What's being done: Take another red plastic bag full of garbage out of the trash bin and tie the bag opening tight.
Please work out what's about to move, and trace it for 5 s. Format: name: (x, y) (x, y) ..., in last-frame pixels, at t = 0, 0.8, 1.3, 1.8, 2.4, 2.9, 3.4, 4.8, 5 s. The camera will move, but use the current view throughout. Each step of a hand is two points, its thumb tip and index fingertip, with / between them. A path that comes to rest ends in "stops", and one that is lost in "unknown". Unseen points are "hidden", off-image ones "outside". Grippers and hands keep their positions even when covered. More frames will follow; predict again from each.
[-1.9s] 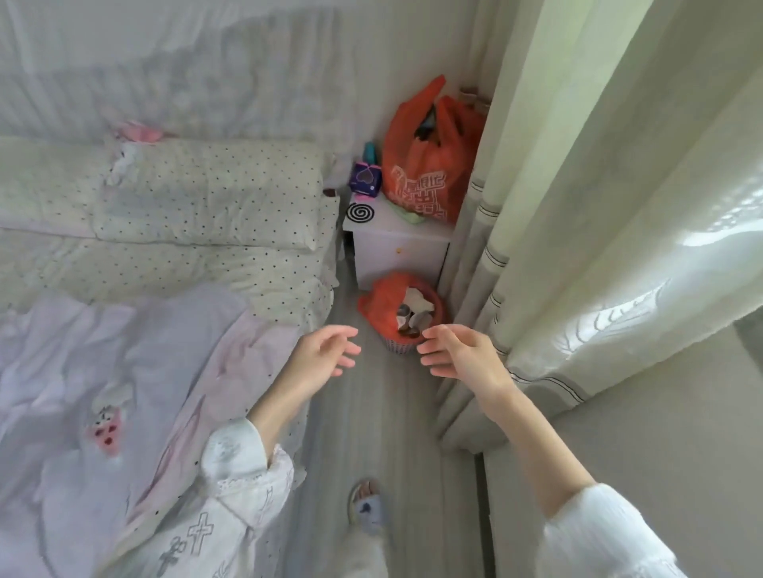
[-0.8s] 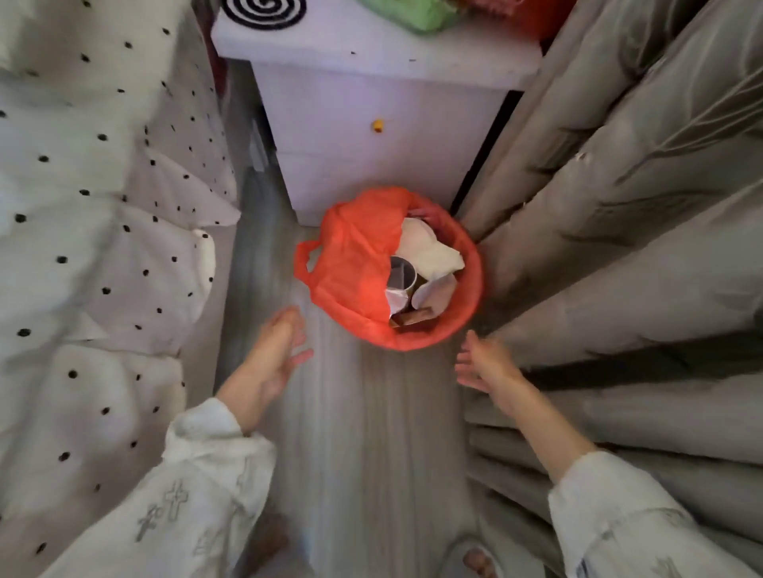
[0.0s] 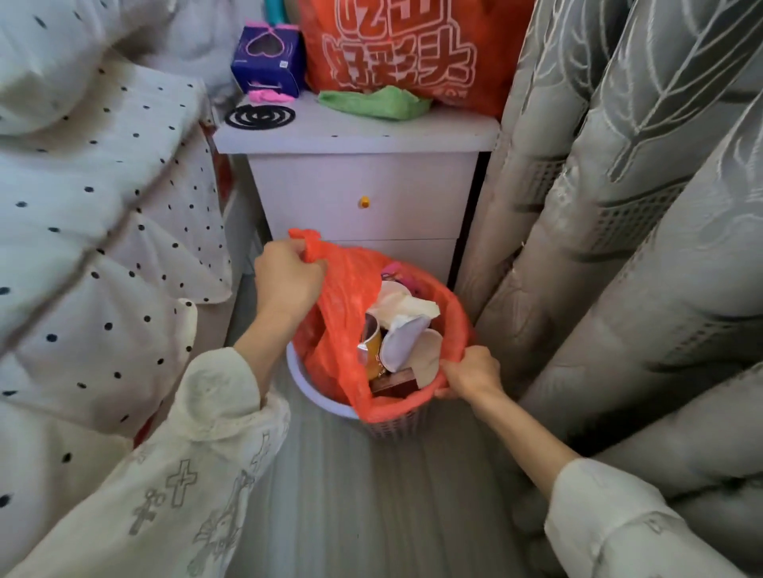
red plastic garbage bag: (376, 328) (387, 345) (389, 334) (386, 339) (389, 339) (386, 335) (369, 299) (408, 314) (405, 325)
white perforated waste basket: (367, 399) (367, 399) (367, 399) (367, 399) (367, 399) (367, 399) (378, 389) (410, 425) (406, 426)
left hand: (326, 260)/(327, 269) (359, 391)/(345, 382) (358, 373)/(366, 377) (351, 378)/(354, 386) (363, 386)/(365, 393) (352, 284)/(343, 281) (326, 223)/(344, 212) (363, 130)/(387, 124) (370, 159)/(394, 165)
right hand: (440, 358)/(443, 367) (452, 383)/(438, 416) (468, 389)/(462, 399) (467, 399)/(462, 397) (481, 378)/(472, 378) (446, 324)/(464, 325) (455, 284)/(436, 272) (488, 259)/(471, 252) (467, 284)/(453, 275)

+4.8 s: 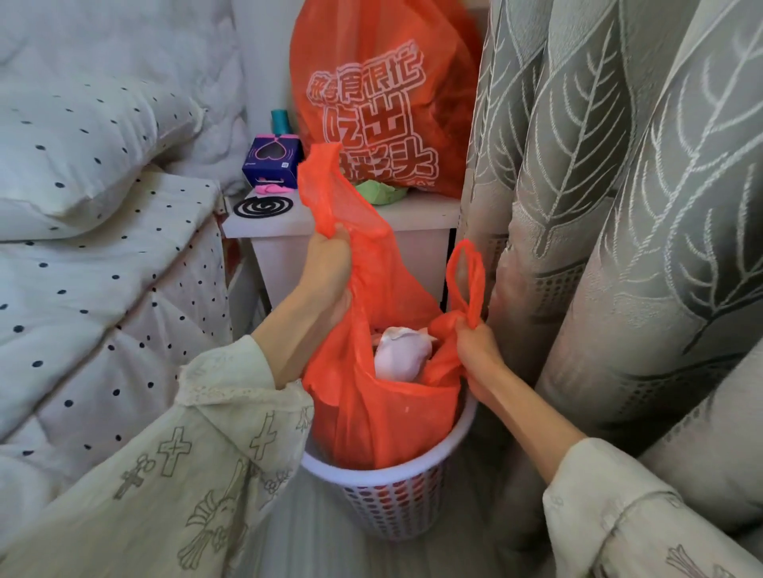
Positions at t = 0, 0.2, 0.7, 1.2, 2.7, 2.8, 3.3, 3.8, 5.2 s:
red plastic garbage bag: (384, 375) (382, 387) (374, 404) (387, 430) (389, 419) (387, 415) (379, 352) (400, 322) outside
white perforated waste basket: (389, 486) (386, 489) (379, 497) (388, 507) (394, 499) (396, 494) (369, 456) (345, 417) (361, 398)
left hand: (338, 224)/(355, 220) (345, 245)/(363, 250) (370, 277)/(376, 277) (402, 339)/(391, 335) (320, 435)/(318, 437) (321, 437)/(320, 441) (307, 427)/(312, 426) (294, 417)/(300, 414) (322, 470)/(333, 471)
right hand: (456, 323)/(443, 317) (439, 346)/(429, 338) (438, 336)/(429, 332) (427, 323)/(409, 338) (412, 360)/(405, 350) (410, 353)/(399, 342) (413, 274)/(398, 267) (436, 206)/(406, 197) (387, 528)/(395, 488)

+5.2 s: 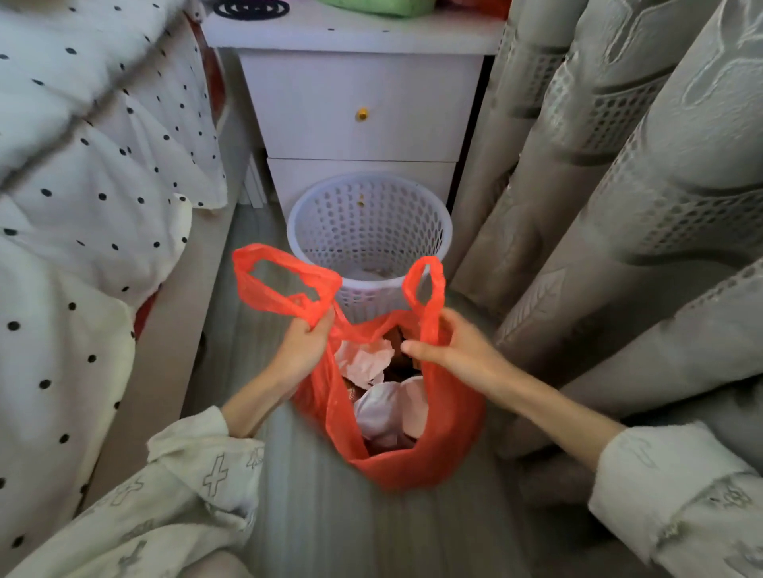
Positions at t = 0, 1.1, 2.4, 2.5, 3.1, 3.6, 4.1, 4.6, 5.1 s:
red plastic garbage bag: (389, 399) (405, 415) (404, 399) (403, 398) (396, 376) (383, 383) (389, 378) (392, 385) (386, 380)
left hand: (331, 303)/(342, 305) (380, 306)/(377, 312) (385, 319)/(389, 345) (381, 317)/(395, 343) (329, 288)/(347, 293) (274, 334)/(272, 329) (308, 303)/(322, 299) (374, 335)/(386, 344) (319, 280)/(332, 309)
right hand: (397, 348)/(405, 319) (431, 342)/(421, 345) (434, 324)/(431, 321) (436, 316)/(423, 312) (460, 284)/(453, 288) (485, 326)/(495, 327) (495, 299)/(469, 331) (434, 349)/(430, 348) (447, 301)/(448, 325)

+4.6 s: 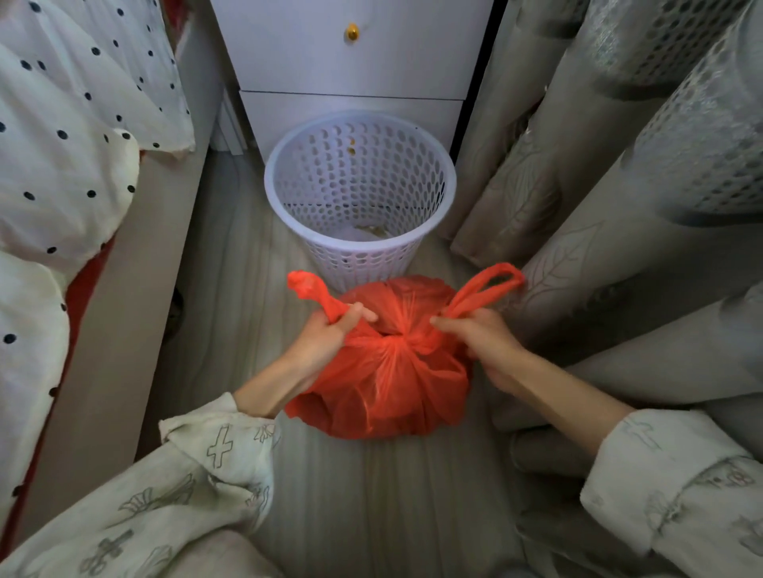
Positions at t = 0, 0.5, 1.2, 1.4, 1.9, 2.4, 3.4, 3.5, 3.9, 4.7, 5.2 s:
red plastic garbage bag: (384, 361) (377, 357) (379, 378) (379, 381) (377, 382) (384, 378) (388, 380) (387, 380) (387, 375) (384, 376) (384, 369)
left hand: (364, 305)/(377, 316) (299, 243)/(314, 278) (329, 249)/(335, 290) (367, 234)/(364, 268) (370, 277)/(373, 289) (383, 287)/(360, 343) (401, 342)/(401, 342) (399, 338)/(400, 341) (395, 333)/(399, 337) (389, 326)/(378, 325) (351, 360)/(342, 360)
right hand: (431, 321)/(426, 320) (447, 268)/(449, 297) (399, 314)/(401, 308) (368, 347)/(379, 327) (372, 328)/(379, 351) (407, 317)/(415, 342) (398, 334)/(397, 322) (399, 337)/(398, 329) (404, 332)/(396, 310) (413, 317)/(416, 322) (431, 329)/(440, 334)

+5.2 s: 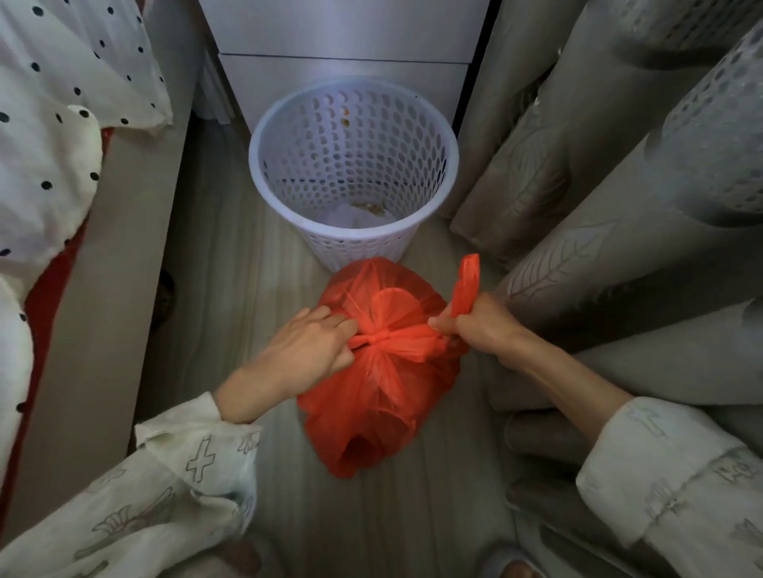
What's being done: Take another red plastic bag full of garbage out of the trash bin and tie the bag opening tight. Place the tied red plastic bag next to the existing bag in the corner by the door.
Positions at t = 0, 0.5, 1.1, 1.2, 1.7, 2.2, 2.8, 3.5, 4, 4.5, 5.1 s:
red plastic garbage bag: (379, 364) (353, 337) hidden hidden hidden hidden hidden hidden hidden hidden hidden
left hand: (345, 355)/(336, 353) (274, 338)/(303, 352) unknown
right hand: (429, 321)/(438, 328) (356, 291)/(377, 295) unknown

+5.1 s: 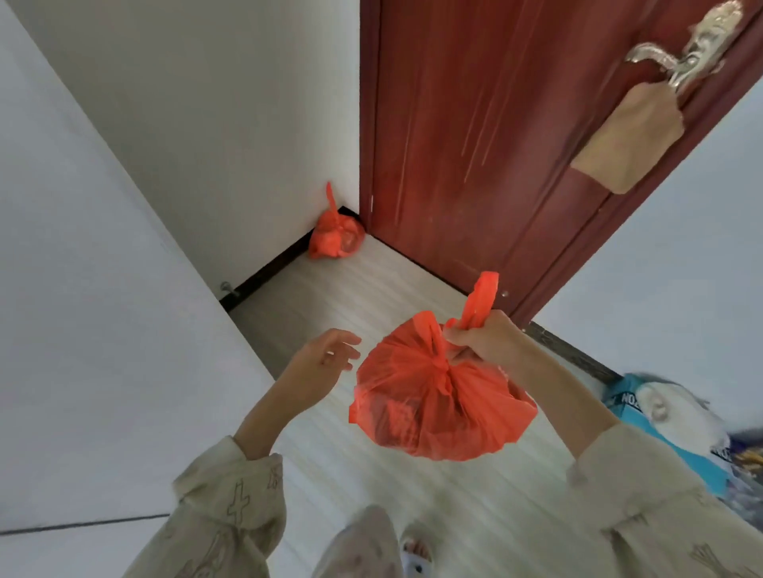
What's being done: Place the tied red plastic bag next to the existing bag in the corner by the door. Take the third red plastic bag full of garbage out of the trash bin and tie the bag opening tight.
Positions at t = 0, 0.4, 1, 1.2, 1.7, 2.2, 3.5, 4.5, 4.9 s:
red plastic garbage bag: (439, 396) (374, 241) (316, 184) (310, 203) (292, 245) (286, 243) hidden hidden hidden
left hand: (339, 350)/(359, 345) (320, 235)/(333, 228) (293, 195)/(297, 189) (294, 208)/(296, 201) (284, 252)/(285, 248) (279, 246)/(279, 246) (321, 421)/(299, 421) unknown
right hand: (439, 330)/(446, 345) (383, 213)/(389, 215) (321, 180)/(325, 175) (313, 201)/(316, 195) (299, 233)/(300, 231) (296, 231)/(299, 239) (255, 340)/(269, 356) unknown

